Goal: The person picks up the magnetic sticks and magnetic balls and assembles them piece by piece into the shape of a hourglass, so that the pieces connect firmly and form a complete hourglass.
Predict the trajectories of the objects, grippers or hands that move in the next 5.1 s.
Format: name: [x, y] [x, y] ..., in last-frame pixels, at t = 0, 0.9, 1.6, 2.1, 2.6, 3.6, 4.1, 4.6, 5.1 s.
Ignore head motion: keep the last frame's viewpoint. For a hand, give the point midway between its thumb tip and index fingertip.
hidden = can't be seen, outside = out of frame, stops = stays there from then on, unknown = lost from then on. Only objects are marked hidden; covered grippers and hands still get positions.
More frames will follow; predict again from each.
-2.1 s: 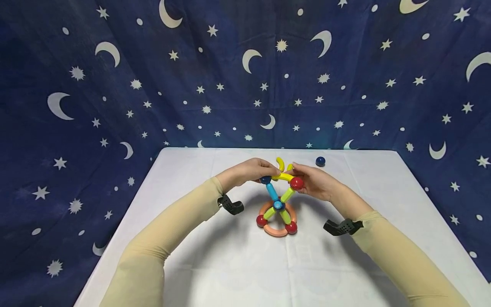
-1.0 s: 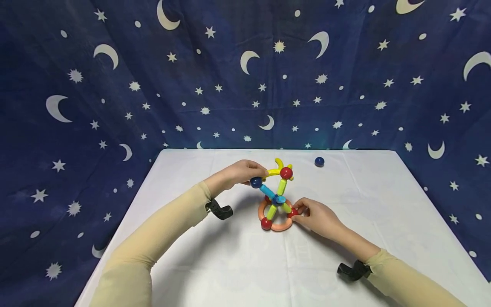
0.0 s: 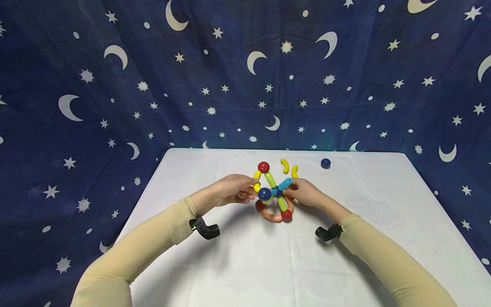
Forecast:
dark blue magnetic ball: [325, 163] [325, 163] [326, 162] [326, 164] [312, 165] [291, 176] stops
right hand: [284, 192] [333, 162] [331, 163] [330, 164] [316, 164] [293, 178] stops

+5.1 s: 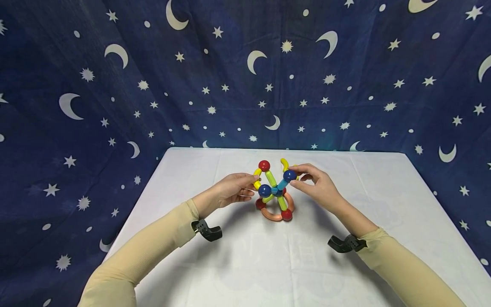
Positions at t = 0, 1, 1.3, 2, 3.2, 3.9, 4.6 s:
curved yellow magnetic stick: [295, 174] [295, 174] [295, 174] [295, 174] [301, 176] [314, 179] [322, 181]
right hand: [292, 175] [293, 172] [307, 159] [301, 168] [308, 172] [323, 176] [332, 180]

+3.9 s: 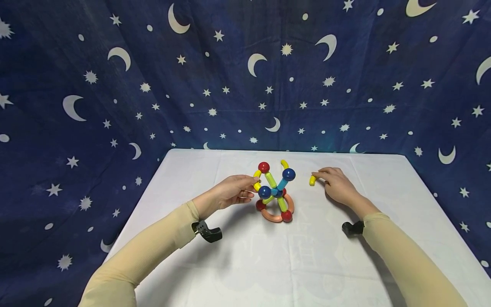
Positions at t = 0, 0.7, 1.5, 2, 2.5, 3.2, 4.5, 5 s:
curved yellow magnetic stick: [313, 179] [321, 181] [322, 185] [322, 186] [301, 164] [283, 163] [279, 164] [280, 165]
right hand: [323, 178] [332, 181] [328, 184] [325, 186] [302, 163] [282, 159] [281, 163] [281, 163]

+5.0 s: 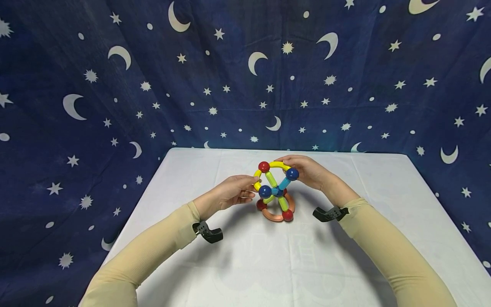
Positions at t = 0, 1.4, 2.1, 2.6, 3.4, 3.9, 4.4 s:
dark blue magnetic ball: [292, 174] [295, 175] [296, 175] [295, 174] [275, 159] stops
curved yellow magnetic stick: [280, 165] [283, 164] [283, 164] [282, 164] [260, 162] stops
left hand: [261, 183] [262, 170] [267, 166] [267, 165] [256, 175] stops
right hand: [281, 163] [284, 163] [298, 188] [288, 209] [286, 194] [289, 186] [292, 165]

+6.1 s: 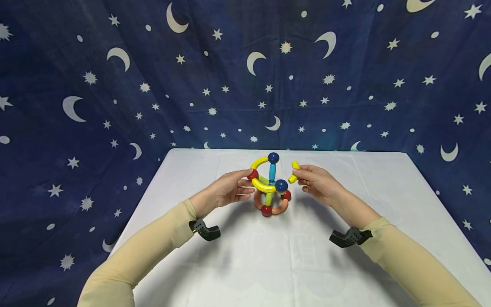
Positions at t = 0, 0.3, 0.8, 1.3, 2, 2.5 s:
curved yellow magnetic stick: [296, 171] [295, 172] [289, 171] [286, 166] stops
right hand: [296, 171] [294, 172] [289, 170] [286, 165] stops

